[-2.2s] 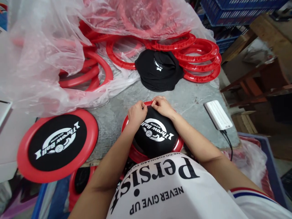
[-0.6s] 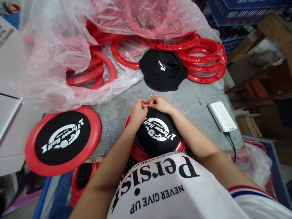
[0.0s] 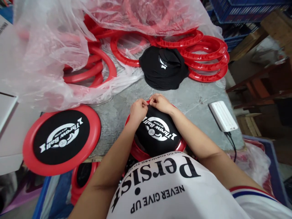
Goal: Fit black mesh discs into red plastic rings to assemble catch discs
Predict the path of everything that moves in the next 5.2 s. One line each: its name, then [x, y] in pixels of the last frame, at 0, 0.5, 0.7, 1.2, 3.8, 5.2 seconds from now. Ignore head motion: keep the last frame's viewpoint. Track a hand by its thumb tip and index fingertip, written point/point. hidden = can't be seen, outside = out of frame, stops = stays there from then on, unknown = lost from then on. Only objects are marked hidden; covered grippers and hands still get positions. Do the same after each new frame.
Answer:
right hand: [151, 103]/[151, 105] [151, 103]/[151, 106] [150, 103]/[150, 106] [150, 102]/[150, 104] [191, 56]/[188, 58] [154, 106]/[154, 106]

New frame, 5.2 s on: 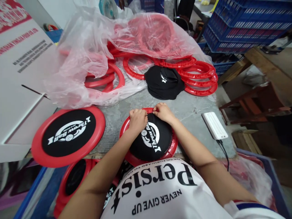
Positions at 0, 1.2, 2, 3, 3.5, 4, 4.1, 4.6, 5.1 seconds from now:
right hand: [154, 112]/[154, 112] [154, 111]/[153, 112] [153, 112]/[153, 113] [152, 110]/[153, 112] [153, 109]/[153, 111] [151, 109]/[150, 110] [150, 109]/[149, 110] stops

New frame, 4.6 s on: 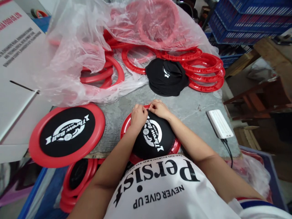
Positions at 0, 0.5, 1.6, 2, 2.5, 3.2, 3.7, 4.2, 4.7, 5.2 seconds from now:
left hand: [144, 110]/[145, 111] [143, 109]/[145, 110] [144, 110]/[146, 111] [145, 110]/[147, 111] [144, 108]/[146, 111] [139, 110]/[143, 109] [150, 115]/[149, 113] [150, 114]/[150, 114] [151, 113]/[151, 111] [147, 110]/[148, 111]
right hand: [150, 108]/[151, 111] [150, 107]/[151, 110] [149, 109]/[150, 111] [149, 108]/[150, 111] [149, 108]/[150, 110] [152, 107]/[149, 107] [160, 108]/[158, 108] [160, 108]/[158, 108] [160, 108]/[158, 108] [156, 106]/[155, 105]

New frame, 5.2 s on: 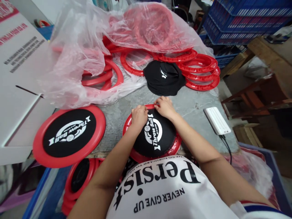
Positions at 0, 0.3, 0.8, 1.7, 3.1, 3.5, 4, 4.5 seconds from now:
left hand: [146, 110]/[147, 111] [145, 110]/[147, 111] [144, 109]/[146, 111] [143, 108]/[146, 109] [142, 112]/[141, 113] [138, 112]/[140, 114] [144, 117]/[143, 117] [144, 116]/[142, 112]
right hand: [154, 106]/[154, 105] [148, 107]/[149, 109] [150, 108]/[150, 110] [150, 106]/[149, 108] [142, 109]/[142, 110] [144, 107]/[144, 108] [145, 108]/[145, 109] [146, 108]/[144, 109]

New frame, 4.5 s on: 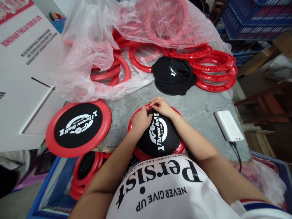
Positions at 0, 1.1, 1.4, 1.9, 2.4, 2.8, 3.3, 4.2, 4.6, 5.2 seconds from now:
left hand: [150, 114]/[148, 110] [144, 109]/[145, 111] [143, 109]/[144, 111] [142, 109]/[143, 111] [144, 109]/[145, 111] [144, 109]/[145, 110] [143, 115]/[144, 114] [140, 111]/[142, 112] [141, 111]/[143, 112] [145, 119]/[145, 116]
right hand: [153, 107]/[150, 108] [151, 108]/[150, 109] [150, 107]/[151, 109] [150, 106]/[151, 108] [150, 106]/[149, 107] [146, 111]/[148, 111] [145, 111]/[145, 110] [145, 110]/[146, 110] [146, 107]/[145, 108] [158, 104]/[154, 104]

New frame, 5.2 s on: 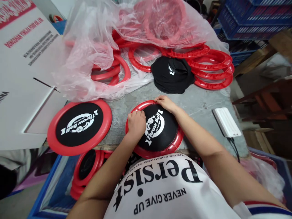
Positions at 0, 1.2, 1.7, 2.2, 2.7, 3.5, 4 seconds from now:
left hand: [145, 117]/[145, 114] [153, 108]/[153, 109] [150, 107]/[150, 109] [150, 106]/[150, 108] [150, 106]/[151, 108] [151, 108]/[150, 110] [149, 110]/[150, 111]
right hand: [157, 102]/[154, 103] [159, 103]/[156, 104] [158, 106]/[156, 106] [158, 105]/[158, 107] [158, 103]/[158, 106] [158, 104]/[155, 103] [154, 108]/[152, 108]

